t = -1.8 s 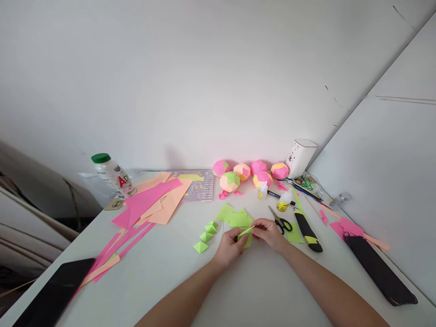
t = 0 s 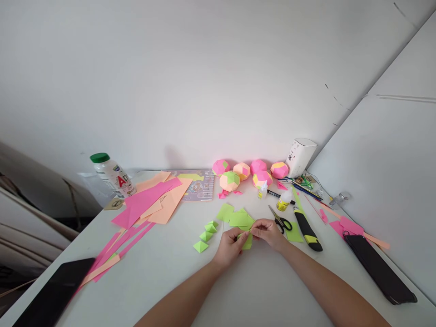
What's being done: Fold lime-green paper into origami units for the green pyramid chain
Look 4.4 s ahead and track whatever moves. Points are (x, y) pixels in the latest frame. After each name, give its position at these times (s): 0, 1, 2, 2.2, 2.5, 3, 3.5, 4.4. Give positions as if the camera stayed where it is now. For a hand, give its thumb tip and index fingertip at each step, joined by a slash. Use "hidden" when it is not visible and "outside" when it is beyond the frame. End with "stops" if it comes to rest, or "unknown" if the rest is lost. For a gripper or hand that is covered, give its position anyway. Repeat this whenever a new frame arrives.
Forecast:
left hand: (249, 231)/(248, 242) (250, 233)/(249, 243) (250, 232)/(249, 233) (250, 232)/(249, 232) (249, 230)/(246, 231) (249, 229)/(245, 233) (248, 229)/(244, 235) (242, 224)/(239, 234)

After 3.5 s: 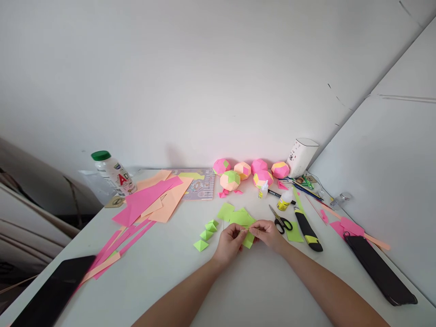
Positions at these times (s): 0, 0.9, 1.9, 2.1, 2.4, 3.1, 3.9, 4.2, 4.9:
right hand: (250, 230)/(249, 231) (251, 230)/(250, 232) (255, 230)/(257, 233) (256, 224)/(258, 227) (250, 231)/(251, 233) (256, 230)/(258, 232) (254, 228)/(257, 232) (253, 229)/(254, 231) (253, 236)/(254, 238)

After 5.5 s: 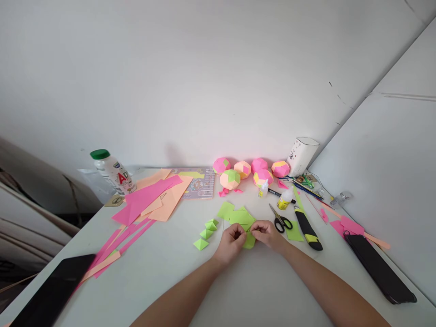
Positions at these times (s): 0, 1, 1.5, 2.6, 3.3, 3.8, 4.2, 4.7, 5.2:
small lime-green origami paper: (249, 233) (248, 233) (250, 231) (247, 227) (247, 226) (245, 227) (245, 228) (247, 225) (246, 224)
left hand: (248, 233)/(243, 238) (249, 232)/(245, 236) (246, 227)/(242, 232) (246, 225)/(243, 229) (248, 229)/(243, 222) (249, 231)/(246, 220) (251, 233)/(244, 233) (248, 227)/(242, 235) (249, 228)/(243, 231)
right hand: (252, 232)/(252, 236) (250, 232)/(251, 235) (255, 221)/(256, 226) (250, 229)/(250, 230) (250, 229)/(253, 233) stops

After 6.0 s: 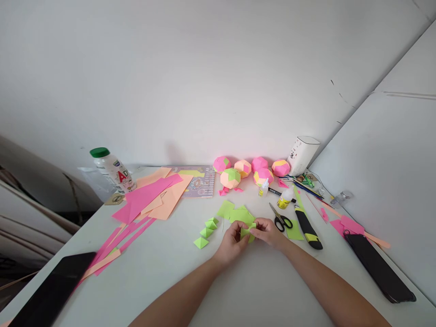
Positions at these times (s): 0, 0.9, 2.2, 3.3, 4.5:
left hand: (250, 235)/(246, 231) (250, 231)/(250, 221) (251, 232)/(255, 232) (252, 232)/(259, 233) (251, 230)/(255, 232)
right hand: (251, 231)/(255, 233) (252, 229)/(253, 237) (252, 229)/(251, 226) (253, 227)/(254, 228) (258, 217)/(254, 222)

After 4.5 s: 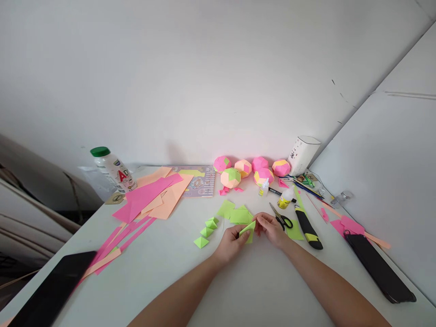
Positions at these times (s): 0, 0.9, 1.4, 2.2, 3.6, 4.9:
left hand: (251, 230)/(255, 232) (252, 229)/(252, 230) (251, 229)/(249, 234) (251, 228)/(251, 234) (251, 229)/(248, 233) (242, 221)/(238, 230)
right hand: (258, 217)/(254, 222) (252, 228)/(250, 226) (252, 228)/(249, 227) (252, 229)/(250, 228) (250, 232)/(248, 230) (252, 226)/(250, 226)

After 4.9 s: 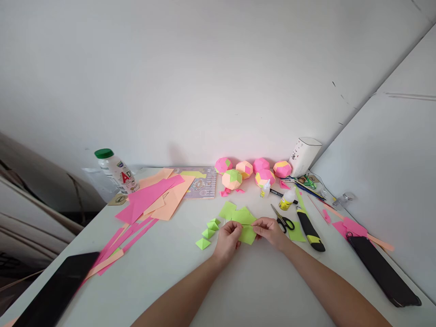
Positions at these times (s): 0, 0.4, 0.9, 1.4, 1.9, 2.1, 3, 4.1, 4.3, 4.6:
left hand: (244, 223)/(240, 231) (247, 226)/(243, 233) (249, 228)/(248, 231) (252, 234)/(247, 238) (248, 225)/(244, 230) (242, 221)/(245, 229) (252, 232)/(251, 224) (252, 233)/(253, 223) (253, 235)/(253, 223) (255, 234)/(253, 226)
right hand: (254, 228)/(252, 228) (254, 228)/(252, 228) (253, 227)/(252, 228) (253, 234)/(253, 235) (256, 224)/(256, 228) (253, 228)/(255, 233) (253, 229)/(256, 234) (253, 235)/(260, 238) (253, 233)/(257, 237) (252, 231)/(254, 235)

